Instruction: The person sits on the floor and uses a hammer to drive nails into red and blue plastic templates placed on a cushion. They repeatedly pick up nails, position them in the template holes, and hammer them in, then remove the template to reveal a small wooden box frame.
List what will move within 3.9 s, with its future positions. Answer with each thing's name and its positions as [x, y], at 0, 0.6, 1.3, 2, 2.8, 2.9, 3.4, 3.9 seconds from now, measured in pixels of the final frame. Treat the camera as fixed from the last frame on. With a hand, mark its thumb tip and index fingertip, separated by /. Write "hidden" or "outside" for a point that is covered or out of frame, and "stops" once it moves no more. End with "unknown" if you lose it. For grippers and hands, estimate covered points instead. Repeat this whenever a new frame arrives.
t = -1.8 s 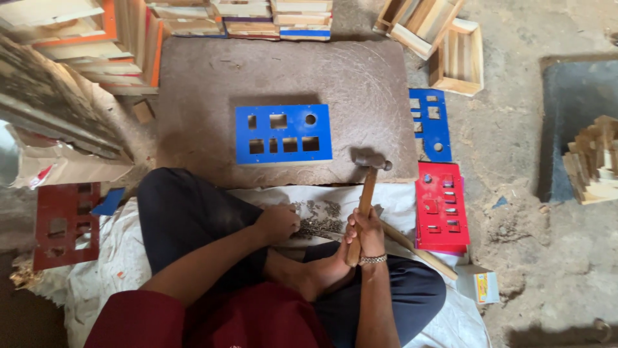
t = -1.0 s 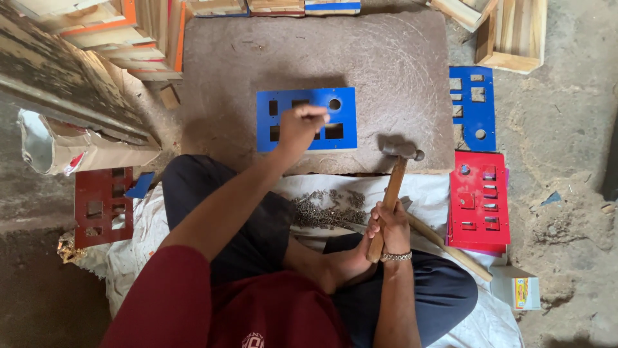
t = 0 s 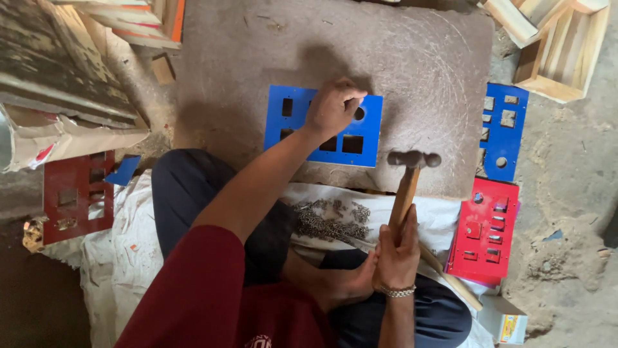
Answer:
ball-peen hammer with wooden handle: [405, 196] [379, 123] [375, 120] [464, 113] [378, 122] [382, 139] [396, 201] [396, 207]
left hand: [359, 96]/[363, 94] [354, 94]/[348, 61] [354, 94]/[343, 61] [345, 92]/[340, 63] [340, 96]/[336, 72] [341, 98]/[337, 74] [346, 216]/[351, 209] [332, 237]/[330, 234]
right hand: [383, 229]/[412, 207] [368, 165]/[387, 135] [366, 165]/[383, 131] [401, 171]/[436, 161] [360, 168]/[378, 139] [362, 181]/[380, 162] [388, 220]/[389, 215] [385, 222]/[385, 216]

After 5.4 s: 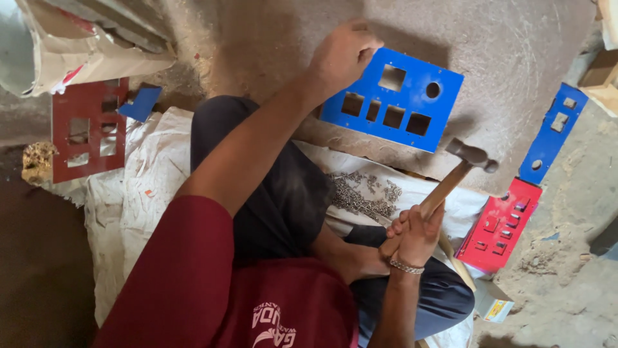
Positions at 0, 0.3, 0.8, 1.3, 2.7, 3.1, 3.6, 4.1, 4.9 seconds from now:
ball-peen hammer with wooden handle: [444, 187] [443, 164] [403, 88] [400, 84] [414, 92] [391, 82] [463, 193] [456, 196] [463, 193]
wooden box with blue cutout panel: [392, 97] [392, 97] [392, 97] [392, 97] [392, 97] [392, 97] [389, 99] [413, 136] outside
left hand: [371, 48]/[378, 44] [374, 49]/[381, 46] [369, 46]/[375, 11] [370, 47]/[369, 8] [358, 46]/[362, 16] [357, 42]/[359, 13] [328, 97]/[345, 92] [355, 167]/[373, 161] outside
right hand: [416, 210]/[438, 195] [402, 198]/[446, 181] [380, 148]/[409, 115] [380, 141]/[404, 108] [391, 130]/[417, 100] [376, 137]/[403, 110] [429, 219]/[466, 200] [441, 218]/[459, 197] [445, 213]/[466, 195]

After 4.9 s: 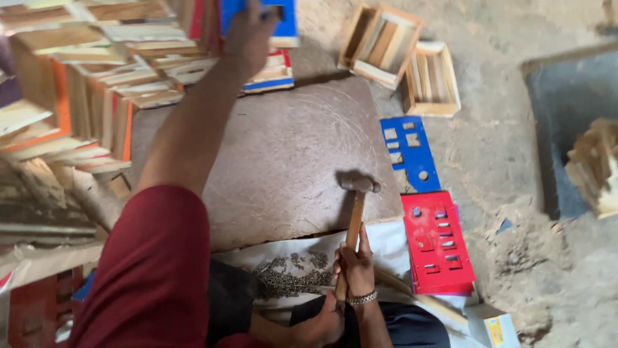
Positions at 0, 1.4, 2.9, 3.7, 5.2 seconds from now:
ball-peen hammer with wooden handle: [354, 224] [376, 221] [344, 188] [321, 287] [343, 240]
open wooden box frame: [387, 45] [354, 107] [267, 162] [281, 160] [253, 178]
left hand: [265, 33]/[278, 14] [351, 144]/[355, 142] [258, 170]/[261, 146] [258, 185]/[235, 140] [225, 182]/[218, 177]
right hand: [345, 248]/[363, 225] [350, 236]/[347, 239] [340, 230]/[354, 222] [317, 306]/[323, 307] [321, 246]/[326, 241]

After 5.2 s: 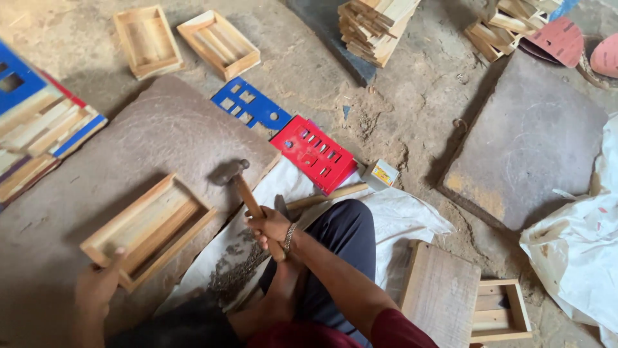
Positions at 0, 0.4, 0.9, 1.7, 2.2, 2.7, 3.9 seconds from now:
ball-peen hammer with wooden handle: [249, 201] [229, 218] stops
open wooden box frame: [150, 230] [146, 228] [154, 234] [166, 241] [145, 240] [166, 252] [173, 250]
red cutout panel: [313, 153] [313, 153] [306, 140] [224, 169] [172, 246] stops
left hand: [121, 252]/[112, 256] [178, 250]/[166, 239] [177, 259]/[170, 248] [122, 269]/[116, 265] [108, 267]/[105, 261] [111, 265]/[106, 259] [114, 273]/[111, 268]
right hand: [243, 222]/[247, 218] [297, 166]/[304, 148] [306, 173]/[310, 153] [255, 229]/[249, 198] [217, 254]/[189, 243] [216, 259]/[206, 233] [215, 249]/[209, 221]

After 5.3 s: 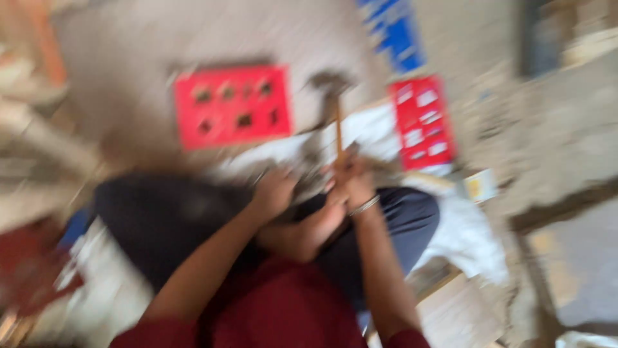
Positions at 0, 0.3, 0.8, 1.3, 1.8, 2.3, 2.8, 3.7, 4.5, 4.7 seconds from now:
ball-peen hammer with wooden handle: [338, 130] [347, 129] [340, 127] [340, 128] [339, 119] [330, 121] [286, 90] [284, 86] [280, 85] [284, 77]
left hand: [291, 183]/[298, 171] [295, 181]/[294, 180] [294, 177]/[297, 173] [265, 129]/[268, 126] [260, 65]/[262, 58] [265, 69]/[268, 65] [262, 71]/[253, 47] [263, 70]/[243, 45] stops
right hand: [331, 163]/[334, 163] [336, 162]/[340, 150] [333, 159]/[336, 148] [342, 160]/[340, 156] [342, 152]/[338, 144] [326, 141]/[333, 126] [296, 136]/[303, 104] [299, 133]/[303, 103] [298, 130]/[300, 99] [298, 128]/[300, 96]

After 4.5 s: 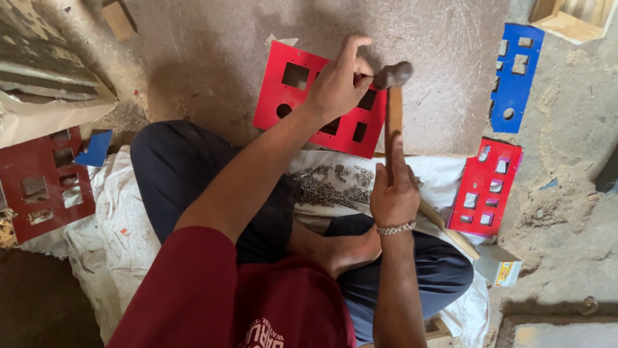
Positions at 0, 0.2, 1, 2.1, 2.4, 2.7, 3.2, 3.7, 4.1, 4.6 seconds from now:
ball-peen hammer with wooden handle: [394, 116] [409, 115] [549, 226] [425, 177] [420, 186] [424, 189] [432, 190] [436, 200] [436, 194] [428, 193]
red cutout panel: [320, 100] [320, 100] [320, 100] [320, 100] [323, 107] [339, 111] [343, 104] stops
left hand: [371, 78]/[368, 42] [369, 77]/[365, 41] [354, 78]/[357, 44] [319, 88]/[321, 34] [258, 139]/[313, 72] [274, 148]/[323, 80] [341, 211]/[338, 199] [327, 213]/[323, 211] [336, 211]/[330, 206] [307, 111]/[308, 103]
right hand: [383, 166]/[404, 138] [388, 168]/[413, 141] [447, 191]/[471, 187] [407, 205]/[435, 180] [409, 206]/[430, 185] [411, 206]/[433, 184] [417, 209]/[438, 183] [422, 218]/[440, 193] [419, 214]/[441, 191] [412, 209]/[426, 187]

